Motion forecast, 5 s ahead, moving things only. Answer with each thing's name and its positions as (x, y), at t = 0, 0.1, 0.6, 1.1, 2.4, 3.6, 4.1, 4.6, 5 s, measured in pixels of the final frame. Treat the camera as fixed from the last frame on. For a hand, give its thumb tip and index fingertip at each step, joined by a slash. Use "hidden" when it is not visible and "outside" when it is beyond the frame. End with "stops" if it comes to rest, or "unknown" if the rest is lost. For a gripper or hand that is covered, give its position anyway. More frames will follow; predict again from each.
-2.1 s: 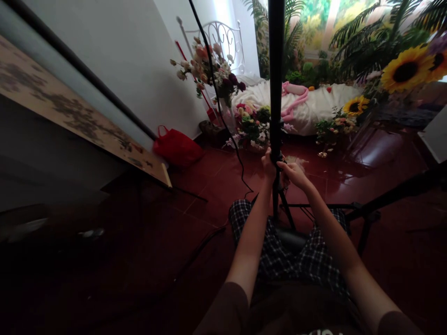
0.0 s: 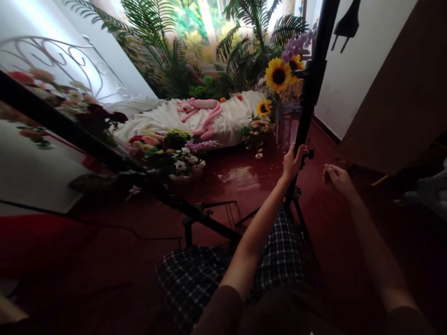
right hand: (324, 164)/(325, 174) (320, 161)/(320, 165) (309, 160)/(308, 152) (309, 156)/(309, 154) (310, 157)/(310, 152) (292, 83)/(310, 68) (285, 124)/(299, 118) (288, 125)/(295, 121) (302, 153)/(308, 135)

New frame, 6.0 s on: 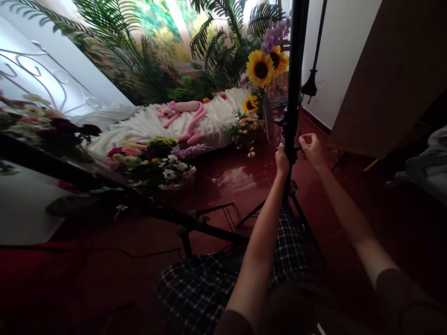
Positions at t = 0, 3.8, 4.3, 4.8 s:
black light stand: (122, 194) (77, 205) (86, 203) (80, 204)
black light stand: (291, 124) (207, 204) stops
left hand: (279, 141)/(289, 151) (117, 204)/(152, 204) (111, 209)/(156, 205) (102, 210)/(152, 206)
right hand: (300, 138)/(301, 138) (149, 215)/(178, 223) (186, 212)/(201, 213) (194, 212)/(207, 214)

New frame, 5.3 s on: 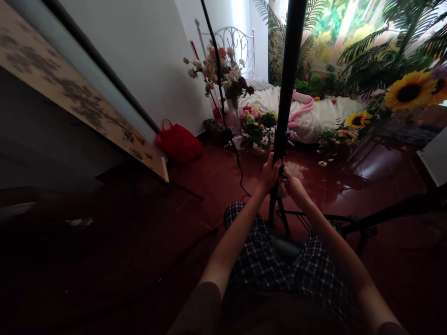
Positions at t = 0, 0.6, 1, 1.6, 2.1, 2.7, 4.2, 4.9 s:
black light stand: (281, 140) (282, 135) (282, 131) (282, 133) stops
left hand: (281, 157)/(281, 159) (288, 141)/(284, 144) (289, 105)/(286, 109) unknown
right hand: (284, 166)/(282, 182) (280, 169)/(283, 181) (278, 179)/(288, 171) (287, 166)/(282, 178) (285, 171)/(289, 179) (301, 171)/(295, 183) (285, 167)/(284, 189) (299, 198)/(297, 214)

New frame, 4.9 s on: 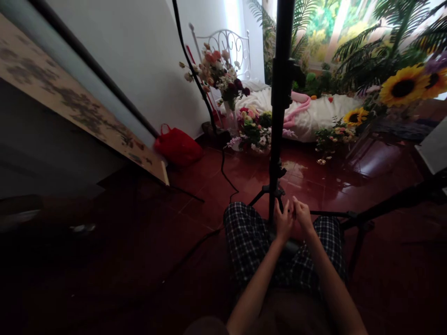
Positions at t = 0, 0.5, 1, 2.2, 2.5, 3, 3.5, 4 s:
black light stand: (412, 195) (412, 195) (444, 166) (446, 166) (446, 165) outside outside outside
left hand: (294, 213)/(289, 200) (367, 211)/(366, 203) (435, 182)/(431, 180) (431, 181)/(426, 179) (431, 182)/(425, 180) (430, 192)/(423, 183) (435, 191)/(424, 184) outside
right hand: (295, 195)/(294, 211) (367, 232)/(360, 247) (400, 241)/(386, 255) (436, 193)/(433, 198) (427, 200)/(429, 196) (427, 198)/(436, 192) (439, 201)/(441, 203) (442, 200)/(445, 200)

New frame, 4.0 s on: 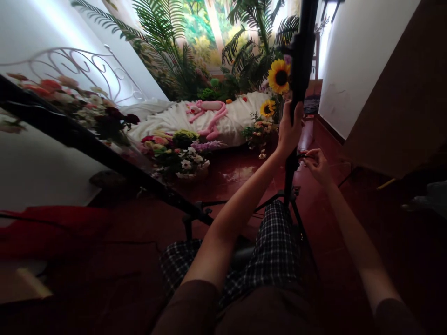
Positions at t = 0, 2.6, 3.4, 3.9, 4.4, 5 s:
black light stand: (122, 167) (122, 167) (122, 167) (125, 170) (130, 166) (133, 165)
black light stand: (295, 126) (286, 136) (261, 149) (248, 159) (117, 213) (117, 213)
left hand: (299, 107)/(302, 110) (257, 199)/(261, 199) (125, 182)/(160, 183) (123, 184)/(157, 186) (126, 178)/(158, 183) (126, 182)/(159, 185)
right hand: (303, 159)/(308, 157) (308, 147)/(306, 160) (313, 152)/(308, 159) (311, 151)/(307, 156) unknown

